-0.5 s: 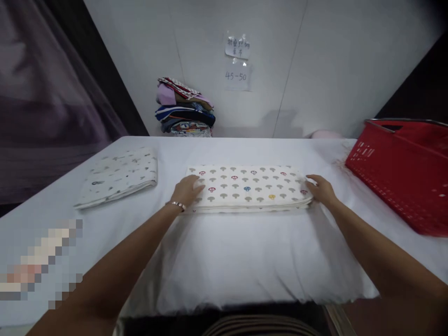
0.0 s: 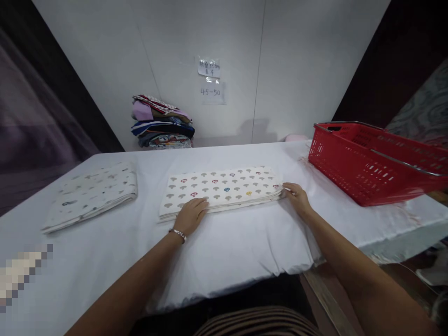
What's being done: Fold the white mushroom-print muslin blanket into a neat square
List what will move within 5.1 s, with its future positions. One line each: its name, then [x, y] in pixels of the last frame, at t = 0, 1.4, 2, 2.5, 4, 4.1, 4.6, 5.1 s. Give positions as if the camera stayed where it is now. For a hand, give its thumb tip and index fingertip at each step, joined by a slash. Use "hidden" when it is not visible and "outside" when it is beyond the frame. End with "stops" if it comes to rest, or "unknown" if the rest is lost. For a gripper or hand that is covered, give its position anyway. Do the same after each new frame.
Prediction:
left hand: [207, 209]/[210, 205] [212, 210]/[216, 208] [212, 211]/[217, 208] [206, 213]/[209, 212] [178, 208]/[176, 201] [187, 204]/[183, 196] [191, 204]/[187, 195] [194, 188]/[188, 182]
right hand: [285, 190]/[281, 187] [259, 202]/[256, 199] [250, 203]/[244, 200] [241, 206]/[235, 204] [243, 207]/[236, 205] [243, 207]/[236, 205] [251, 184]/[253, 177] [251, 179]/[255, 171]

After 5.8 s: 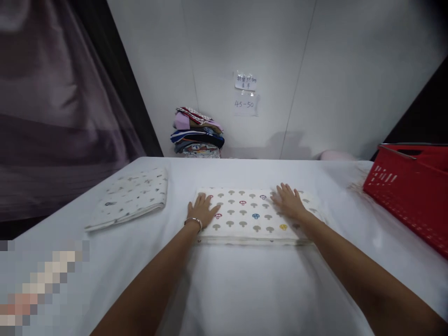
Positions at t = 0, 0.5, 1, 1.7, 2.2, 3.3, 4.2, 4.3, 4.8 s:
white mushroom-print muslin blanket: [253, 214] [258, 214] [256, 213] [260, 221] [259, 218] [258, 217] [259, 218] [257, 216] [249, 217]
left hand: [218, 206]/[211, 196] [227, 198]/[220, 189] [222, 210]/[218, 198] [225, 241]/[228, 236] [229, 237]/[231, 234] [226, 238]/[229, 234] [220, 243]/[228, 238] stops
right hand: [274, 198]/[278, 189] [267, 203]/[269, 193] unknown

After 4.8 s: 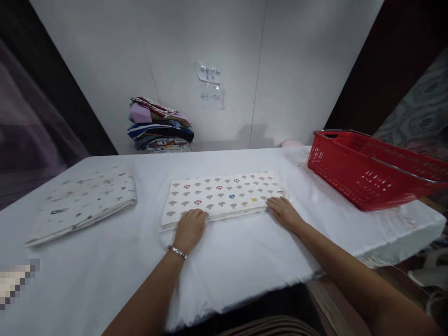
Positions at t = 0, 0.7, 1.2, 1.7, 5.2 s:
white mushroom-print muslin blanket: [225, 197] [230, 197] [234, 196] [236, 197] [261, 187]
left hand: [201, 221]/[208, 217] [203, 224]/[208, 221] [203, 220]/[204, 223] [160, 227]/[165, 226] [257, 194]/[255, 189]
right hand: [272, 209]/[265, 203] [261, 201]/[258, 194] [222, 195]/[222, 189] [223, 196]/[223, 190] [264, 181]/[262, 179]

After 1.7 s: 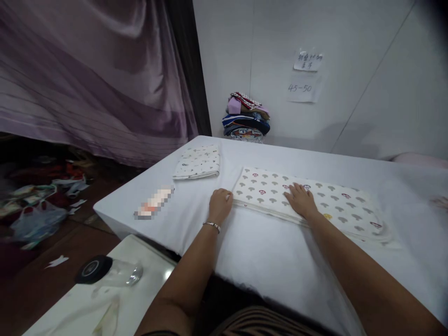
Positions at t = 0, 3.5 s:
white mushroom-print muslin blanket: [302, 200] [342, 202]
left hand: [231, 196]/[234, 197] [335, 208]/[331, 200]
right hand: [286, 193]/[288, 187] [349, 196]/[346, 194]

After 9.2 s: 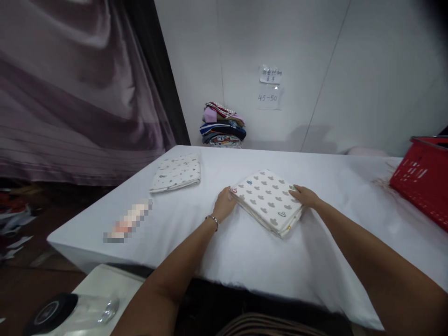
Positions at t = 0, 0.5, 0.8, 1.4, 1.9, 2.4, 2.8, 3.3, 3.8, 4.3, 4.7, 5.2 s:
left hand: [235, 198]/[232, 186] [232, 181]/[234, 180] [238, 179]/[237, 172] [262, 198]/[257, 188] [261, 198]/[256, 187] [247, 193]/[240, 185] [248, 190]/[246, 182] [256, 209]/[258, 207] [252, 208]/[257, 207] [249, 211]/[256, 212] [255, 214]/[258, 211] [252, 210]/[257, 210]

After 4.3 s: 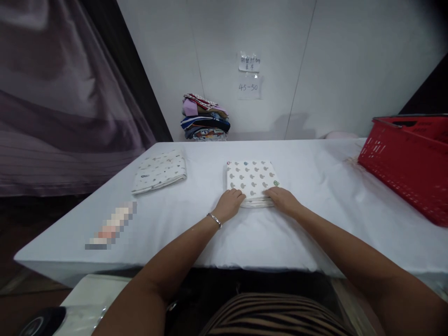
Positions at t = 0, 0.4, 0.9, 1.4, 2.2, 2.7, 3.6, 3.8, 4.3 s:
left hand: [237, 200]/[244, 200] [243, 202]/[246, 198] [240, 199]/[245, 198] [241, 200]/[245, 198] [240, 204]/[245, 204] [247, 201]/[248, 199] [252, 194]/[251, 188] [246, 185]/[241, 177] [244, 187]/[239, 178]
right hand: [272, 197]/[264, 195] [273, 200]/[263, 194] [272, 198]/[263, 193] [271, 200]/[261, 194] [272, 200]/[263, 198] [271, 204]/[262, 201] [257, 188]/[260, 180] [258, 188]/[260, 180] [258, 175]/[263, 167]

